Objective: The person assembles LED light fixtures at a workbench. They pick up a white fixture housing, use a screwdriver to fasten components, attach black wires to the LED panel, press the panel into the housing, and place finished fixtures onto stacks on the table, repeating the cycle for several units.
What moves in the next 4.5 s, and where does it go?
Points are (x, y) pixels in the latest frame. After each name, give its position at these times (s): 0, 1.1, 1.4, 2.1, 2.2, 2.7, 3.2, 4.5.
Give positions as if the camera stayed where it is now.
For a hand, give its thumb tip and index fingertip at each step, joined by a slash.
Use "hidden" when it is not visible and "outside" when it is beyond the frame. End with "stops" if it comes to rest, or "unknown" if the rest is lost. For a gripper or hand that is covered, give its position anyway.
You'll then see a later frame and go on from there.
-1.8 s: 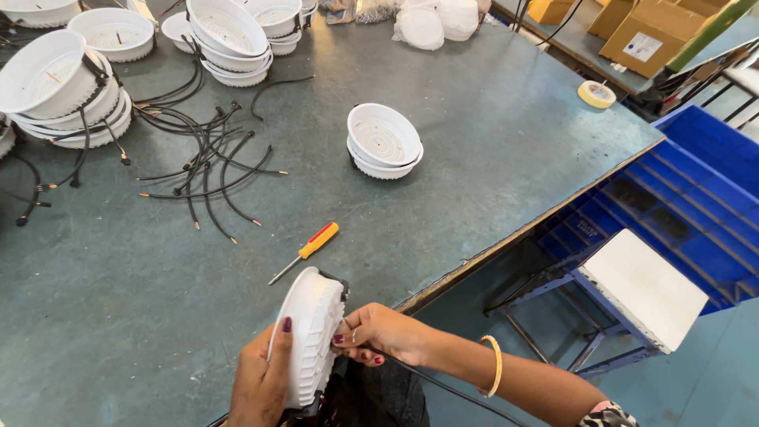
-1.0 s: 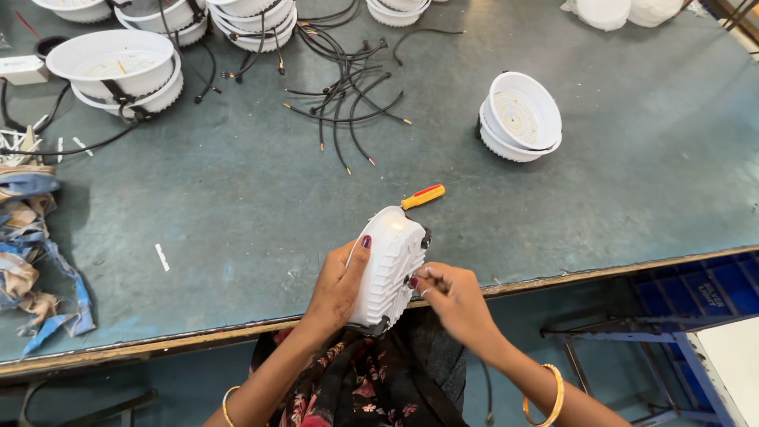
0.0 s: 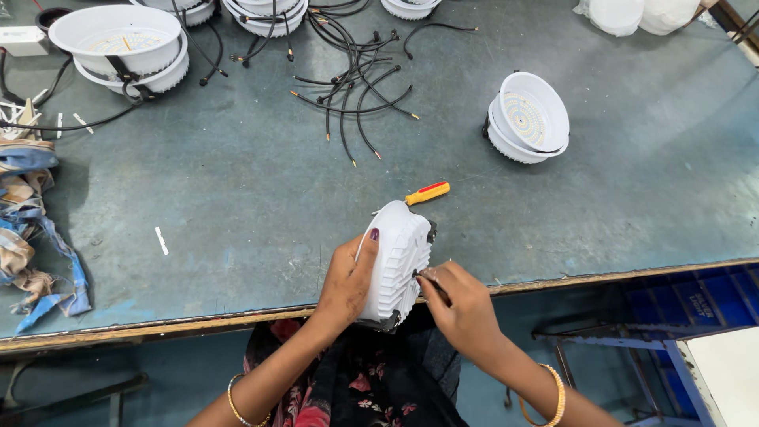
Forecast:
white round LED fixture housing: (395, 264) (445, 232) (393, 207) (90, 19) outside (97, 12) (121, 21) hidden
yellow and red screwdriver: (416, 198) (416, 198) (416, 198) (416, 198) (416, 198) (416, 198) (416, 198) (417, 217)
short black cable: (444, 294) (455, 325) (419, 307) (282, 129) (241, 85) hidden hidden hidden
left hand: (375, 235)/(394, 251) (410, 288)/(373, 229) (380, 254)/(392, 248) (164, 72)/(182, 57) (117, 15)/(139, 9) outside outside (444, 193)/(453, 172)
right hand: (422, 283)/(425, 276) (488, 255)/(470, 235) (436, 234)/(417, 221) (437, 214)/(422, 220) (437, 215)/(422, 222) (436, 216)/(423, 224) (438, 214)/(424, 223) (419, 229)/(425, 214)

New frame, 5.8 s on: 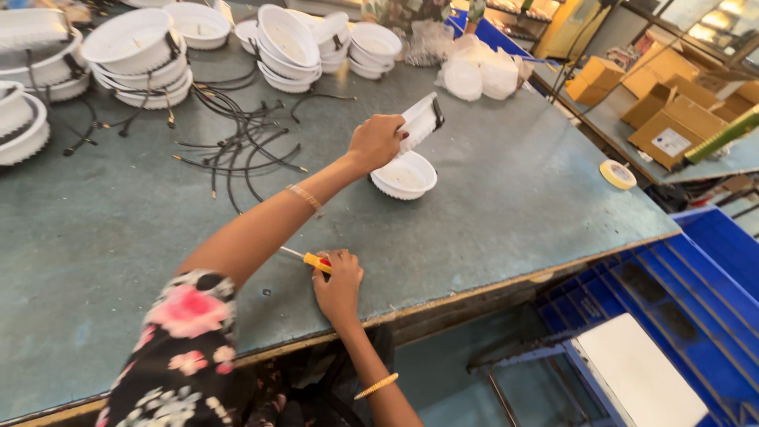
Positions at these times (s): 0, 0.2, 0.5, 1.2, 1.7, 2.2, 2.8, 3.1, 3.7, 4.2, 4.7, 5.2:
white round LED fixture housing: (416, 122) (349, 151) (245, 271) (260, 281) (265, 283) (269, 285) (261, 277) (243, 284) (238, 291) (232, 291) (223, 293) (213, 274)
yellow and red screwdriver: (312, 260) (314, 257) (343, 241) (312, 235) (272, 231) (265, 230) (299, 257) (326, 291) (311, 299) (306, 302) (287, 293) (293, 289)
left hand: (401, 132)/(399, 130) (328, 109)/(331, 124) (198, 222)/(226, 231) (236, 230)/(252, 247) (238, 234)/(253, 252) (240, 238)/(248, 260) (236, 227)/(250, 242) (232, 226)/(254, 246) (229, 235)/(256, 255) (218, 233)/(248, 250) (199, 242)/(232, 256) (152, 253)/(195, 256)
right hand: (315, 270)/(321, 255) (319, 266)/(326, 252) (341, 253)/(348, 246) (354, 208)/(326, 233) (305, 201)/(293, 239) (292, 211)/(292, 245) (350, 238)/(319, 252) (345, 285)/(336, 284) (318, 291)/(313, 287) (322, 324)/(305, 291) (291, 290)/(288, 309) (300, 290)/(310, 305)

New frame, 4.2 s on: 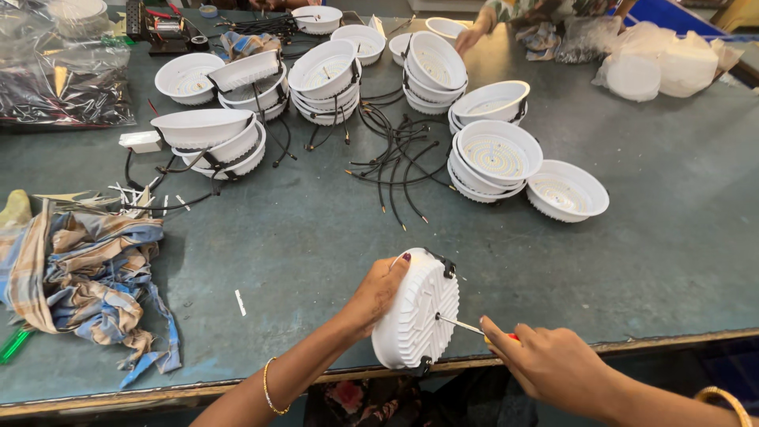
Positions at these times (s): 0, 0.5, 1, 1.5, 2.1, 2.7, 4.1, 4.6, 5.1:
white round LED fixture housing: (416, 311) (406, 310) (414, 298) (422, 316) (256, 291) (294, 337) (376, 332) stops
yellow and red screwdriver: (487, 334) (471, 323) (491, 326) (517, 362) (536, 332) (488, 247) stops
short black cable: hidden hidden hidden hidden hidden hidden (425, 335) (488, 340) (504, 344)
left hand: (409, 256)/(430, 272) (391, 261)/(411, 275) (374, 276)/(396, 278) (408, 323)/(414, 300) (262, 288)/(232, 274) (285, 340)/(268, 314) (367, 323)/(365, 303) (368, 321)/(366, 300) (378, 323)/(372, 307)
right hand: (501, 359)/(483, 321) (474, 320)/(465, 337) (498, 329)/(501, 342) (498, 359)/(509, 381) (530, 346)/(527, 333) (415, 216)/(420, 205) (416, 343)/(414, 338) (412, 340)/(409, 332) (415, 339)/(416, 329)

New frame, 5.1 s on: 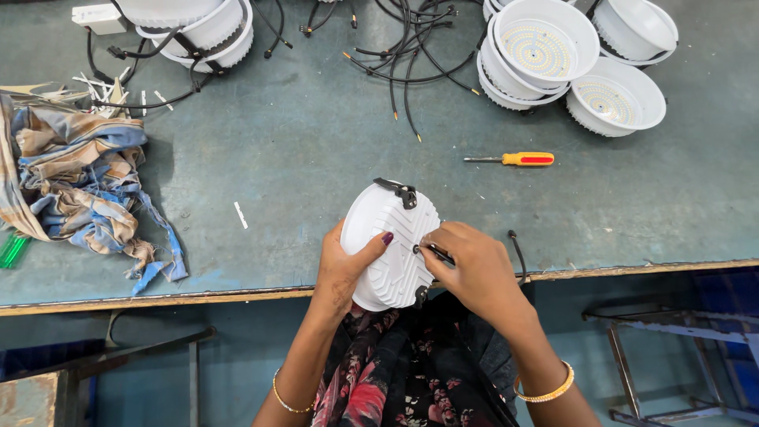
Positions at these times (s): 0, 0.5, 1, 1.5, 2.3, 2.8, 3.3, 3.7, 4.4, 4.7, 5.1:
white round LED fixture housing: (390, 244) (394, 243) (398, 245) (399, 245) (402, 246) (401, 243) (405, 246) (409, 249) (418, 252) (410, 247) (413, 249)
short black cable: (522, 263) (519, 269) (530, 299) (526, 263) (513, 235) (525, 255) (446, 258) (502, 351) (532, 322) (530, 353) (529, 353)
left hand: (388, 237)/(381, 220) (393, 237)/(391, 219) (399, 240)/(397, 219) (398, 243)/(398, 223) (407, 248)/(403, 225) (400, 240)/(400, 218) (410, 249)/(407, 227) (415, 253)/(412, 232) (427, 269)/(424, 243) (419, 253)/(418, 230) (421, 260)/(419, 238)
right hand: (426, 254)/(428, 245) (426, 255)/(428, 245) (426, 265)/(426, 255) (434, 261)/(436, 254) (432, 256)/(434, 255) (446, 263)/(445, 250) (447, 262)/(450, 263) (447, 267)/(448, 263) (452, 262)/(450, 277) (450, 274)/(451, 257) (449, 270)/(449, 265)

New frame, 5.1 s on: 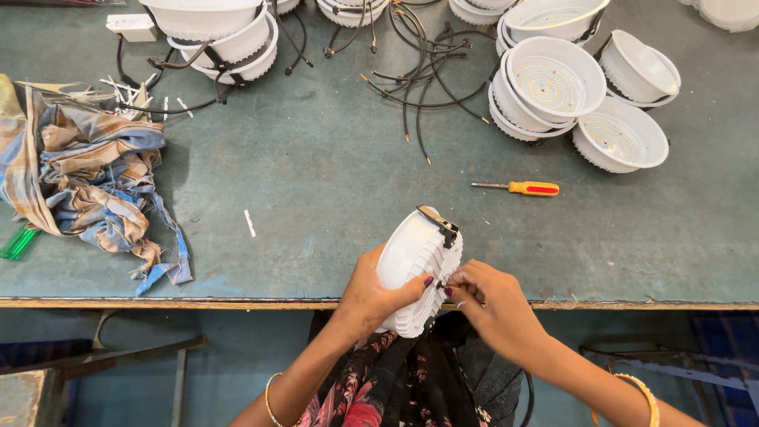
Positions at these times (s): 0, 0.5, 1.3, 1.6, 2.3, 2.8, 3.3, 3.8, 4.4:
white round LED fixture housing: (419, 270) (424, 273) (427, 271) (430, 276) (479, 306) (483, 290) (317, 1) outside outside
short black cable: (530, 385) (540, 379) (532, 378) (516, 369) (475, 304) (475, 290) (407, 158) (249, 17) (259, 18)
left hand: (427, 282)/(425, 260) (435, 288)/(430, 264) (438, 285)/(433, 264) (444, 302)/(438, 276) (465, 400)/(464, 382) (465, 386)/(461, 367) (352, 91)/(325, 29) outside outside
right hand: (453, 295)/(452, 289) (452, 291)/(452, 294) (453, 289)/(450, 293) (459, 293)/(454, 298) (497, 331)/(515, 300) (510, 304)/(507, 293) (481, 218)/(461, 213) (464, 217)/(453, 221) (463, 217)/(453, 222)

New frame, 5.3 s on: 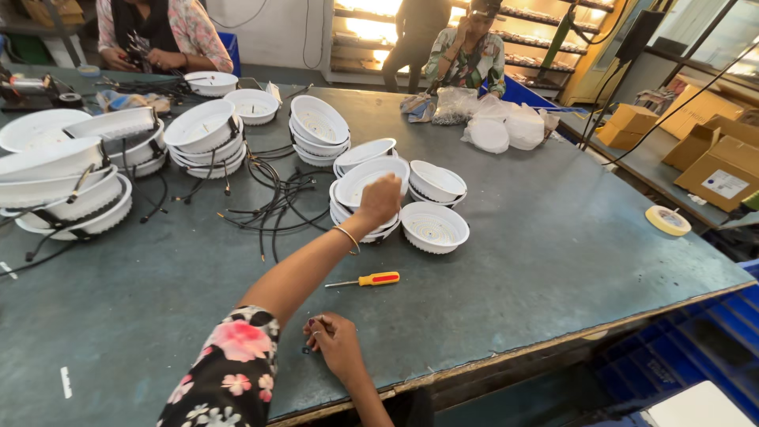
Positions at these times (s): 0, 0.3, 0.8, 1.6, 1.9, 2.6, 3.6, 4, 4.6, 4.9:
white round LED fixture housing: (370, 183) (366, 166) (223, 359) (228, 358) (233, 358) (233, 358) (225, 365) stops
yellow and red screwdriver: (368, 280) (368, 280) (348, 290) (296, 360) (301, 365) (300, 360) (290, 355) (291, 361) (291, 368) (283, 367)
left hand: (404, 192)/(400, 187) (369, 151)/(359, 156) (172, 311)/(205, 317) (187, 313)/(220, 321) (197, 313)/(228, 330) (198, 312)/(230, 329) (178, 322)/(213, 333) (172, 328)/(204, 341) (184, 332)/(216, 346) (177, 337)/(209, 349)
right hand: (314, 322)/(309, 328) (328, 314)/(327, 307) (349, 306)/(350, 299) (292, 372)/(293, 351) (298, 379)/(299, 358) (311, 378)/(297, 352) (315, 373)/(293, 351) (289, 360)/(284, 381) (304, 388)/(285, 362) (279, 380)/(270, 369)

